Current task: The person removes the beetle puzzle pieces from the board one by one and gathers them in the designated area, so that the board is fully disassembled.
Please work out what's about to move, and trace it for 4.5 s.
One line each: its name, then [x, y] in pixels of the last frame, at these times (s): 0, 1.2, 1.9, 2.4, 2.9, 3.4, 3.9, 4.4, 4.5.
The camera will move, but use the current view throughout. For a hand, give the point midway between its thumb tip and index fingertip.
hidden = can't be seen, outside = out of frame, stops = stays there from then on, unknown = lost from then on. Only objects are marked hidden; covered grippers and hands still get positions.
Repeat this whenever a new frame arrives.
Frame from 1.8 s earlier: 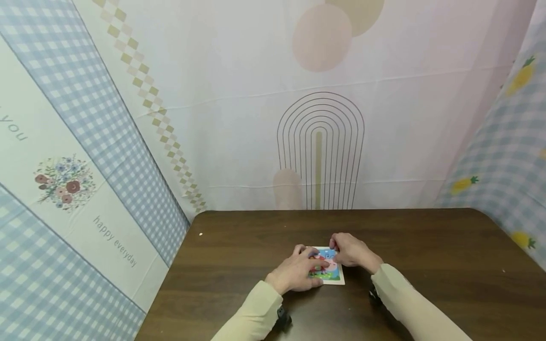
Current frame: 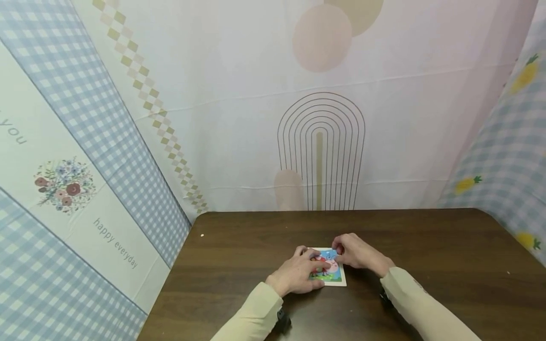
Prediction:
blue sky corner puzzle piece: [333, 253] [332, 254] [340, 251] [366, 253] [383, 252] [391, 252] stops
right hand: [336, 255] [335, 257] [344, 253] [370, 256] [385, 255] [394, 253] stops

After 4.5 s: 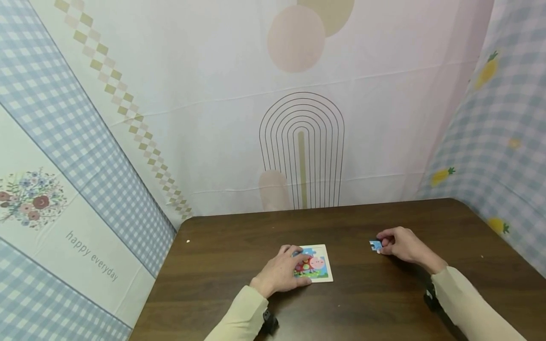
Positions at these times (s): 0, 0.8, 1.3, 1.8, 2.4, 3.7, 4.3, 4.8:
pink beetle face puzzle piece: [319, 263] [319, 263] [319, 263] [320, 263] [319, 265] [334, 257] [362, 261] [376, 259]
right hand: [380, 245] [328, 263] [323, 265] [324, 263] [324, 267] [339, 260] [369, 264] [383, 263]

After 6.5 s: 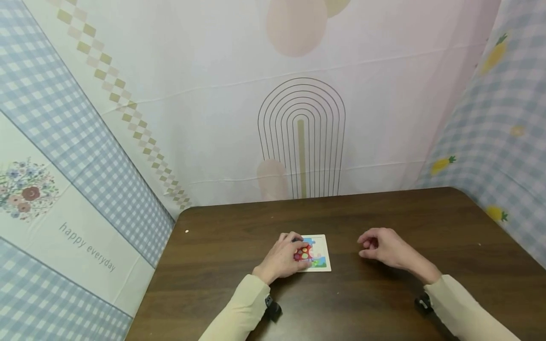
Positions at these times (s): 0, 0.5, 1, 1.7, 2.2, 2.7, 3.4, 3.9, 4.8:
right hand: [360, 251] [325, 264] [323, 266] [324, 265] [324, 261] [325, 262] [325, 262] [325, 261] [328, 259]

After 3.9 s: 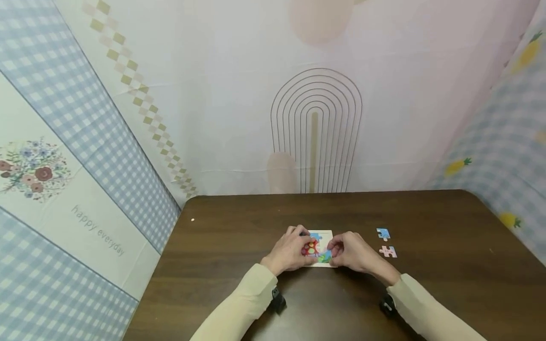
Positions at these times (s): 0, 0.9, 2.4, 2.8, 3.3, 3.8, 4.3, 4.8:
green and blue corner puzzle piece: [325, 257] [330, 255] [396, 270] stops
right hand: [331, 259] [335, 257] [397, 272] [400, 273] [398, 270] [353, 249] [324, 239] [322, 239]

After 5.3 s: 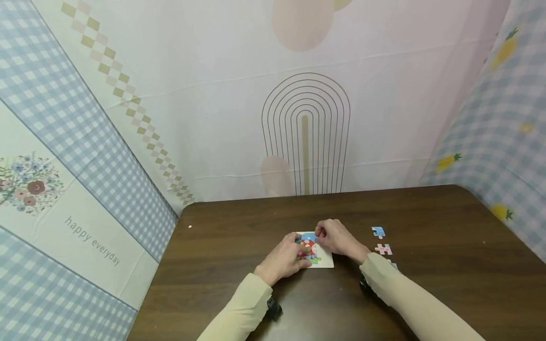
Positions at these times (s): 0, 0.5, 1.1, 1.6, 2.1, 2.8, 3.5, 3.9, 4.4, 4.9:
blue edge puzzle piece with red patch: [311, 237] [311, 239] [317, 235] [343, 234] [357, 235] stops
right hand: [319, 239] [318, 241] [326, 237] [351, 235] [365, 235] [367, 236] [353, 237] [326, 247] [315, 251] [316, 253]

